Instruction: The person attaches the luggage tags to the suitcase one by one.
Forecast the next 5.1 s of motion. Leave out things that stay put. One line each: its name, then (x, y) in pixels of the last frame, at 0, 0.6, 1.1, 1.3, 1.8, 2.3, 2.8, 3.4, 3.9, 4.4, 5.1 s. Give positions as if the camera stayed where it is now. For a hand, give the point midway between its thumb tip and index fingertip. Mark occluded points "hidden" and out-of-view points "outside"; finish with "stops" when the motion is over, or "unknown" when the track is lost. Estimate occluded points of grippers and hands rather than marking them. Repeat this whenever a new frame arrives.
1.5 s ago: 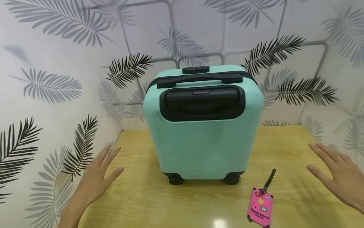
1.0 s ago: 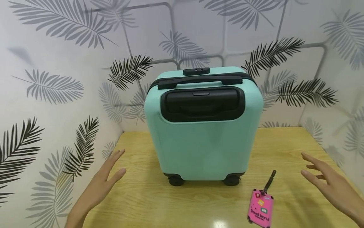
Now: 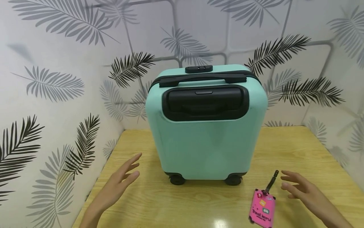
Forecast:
pink luggage tag with black strap: (263, 208) (263, 208) (263, 208) (263, 208) (260, 207) (260, 208) (263, 208) (264, 204) (260, 199) (261, 195) (259, 191)
left hand: (144, 159) (152, 164) (155, 165) (158, 167) (166, 171) (170, 171) (175, 169) (180, 170) (187, 169) (191, 167) (188, 165)
right hand: (275, 171) (269, 174) (263, 178) (261, 183) (255, 188) (255, 180) (257, 185) (256, 178) (257, 174) (260, 169) (261, 165)

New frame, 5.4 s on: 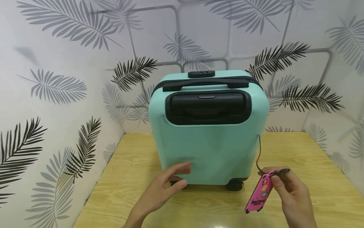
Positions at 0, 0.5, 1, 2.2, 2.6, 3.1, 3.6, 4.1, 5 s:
pink luggage tag with black strap: (259, 193) (250, 196) (242, 190) (225, 177) (225, 167) (227, 143) (228, 126) (229, 115) (226, 113)
left hand: (189, 168) (192, 162) (197, 156) (211, 142) (212, 131) (215, 111) (215, 101) (213, 97) (211, 93)
right hand: (262, 168) (252, 169) (243, 162) (227, 150) (227, 138) (232, 116) (233, 102) (233, 89) (228, 92)

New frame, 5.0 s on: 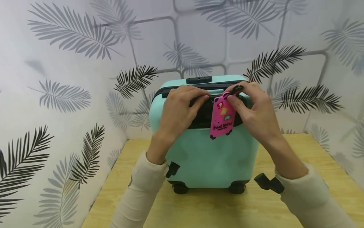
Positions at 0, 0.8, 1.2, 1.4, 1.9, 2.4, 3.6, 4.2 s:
left hand: (207, 98) (206, 96) (204, 95) (198, 88) (195, 88) (200, 90) stops

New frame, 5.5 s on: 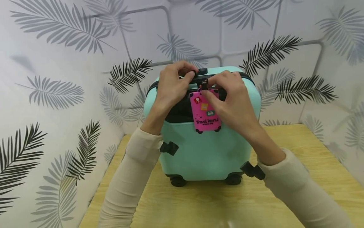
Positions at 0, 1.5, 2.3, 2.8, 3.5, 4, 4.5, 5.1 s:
pink luggage tag with black strap: (205, 111) (202, 112) (200, 108) (199, 105) stops
left hand: (195, 75) (195, 75) (195, 76) (194, 73) (195, 74) (195, 74) (196, 77) (199, 82)
right hand: (203, 92) (199, 91) (198, 86) (198, 84) (200, 80) (199, 79) (199, 80) (203, 80)

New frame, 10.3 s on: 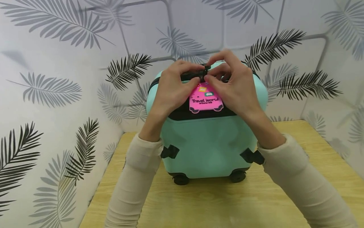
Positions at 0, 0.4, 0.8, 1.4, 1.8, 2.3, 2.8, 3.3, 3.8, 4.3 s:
right hand: (206, 75) (205, 78) (204, 79) (205, 80) (206, 76) (209, 70) (207, 71) (205, 71) (205, 67) (204, 68)

